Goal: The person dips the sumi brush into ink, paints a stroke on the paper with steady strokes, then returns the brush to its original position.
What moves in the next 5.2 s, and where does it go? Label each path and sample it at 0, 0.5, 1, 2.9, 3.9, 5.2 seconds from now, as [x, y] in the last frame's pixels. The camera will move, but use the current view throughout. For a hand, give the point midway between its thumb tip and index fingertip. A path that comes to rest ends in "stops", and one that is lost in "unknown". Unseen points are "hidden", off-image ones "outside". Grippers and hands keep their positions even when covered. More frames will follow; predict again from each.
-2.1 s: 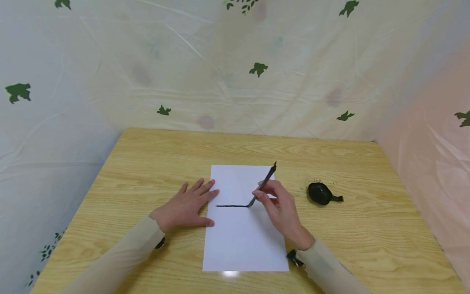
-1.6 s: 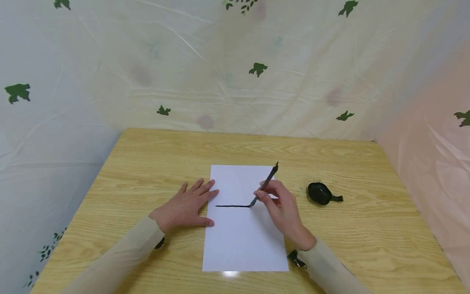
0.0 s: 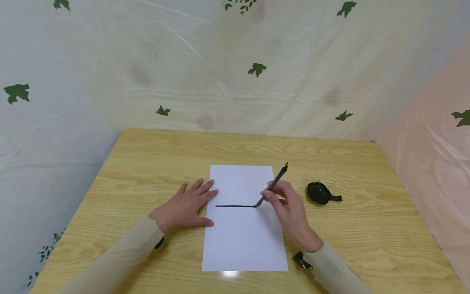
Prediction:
black sumi brush: [272, 185] [275, 185] [278, 185] [287, 187] [290, 187] [293, 187]
right hand: [267, 190] [269, 190] [272, 191] [281, 191] [284, 191] [286, 190]

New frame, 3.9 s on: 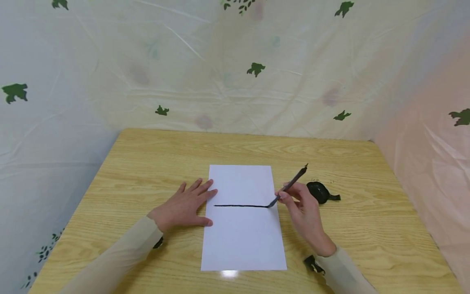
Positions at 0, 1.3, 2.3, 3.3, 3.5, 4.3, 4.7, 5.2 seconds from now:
black sumi brush: [289, 186] [291, 186] [313, 181] [376, 174] [381, 170] [376, 180] [358, 197] [340, 209]
right hand: [283, 191] [285, 189] [303, 184] [360, 174] [367, 171] [365, 177] [350, 192] [341, 206]

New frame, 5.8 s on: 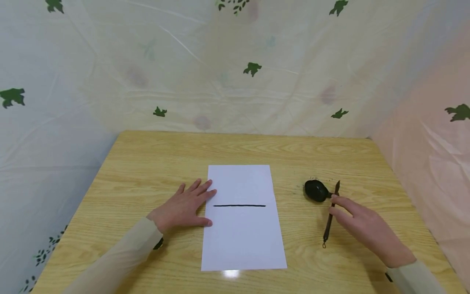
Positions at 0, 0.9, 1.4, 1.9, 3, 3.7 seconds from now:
right hand: [335, 212] [333, 218] [337, 220] [341, 222] [336, 214] unknown

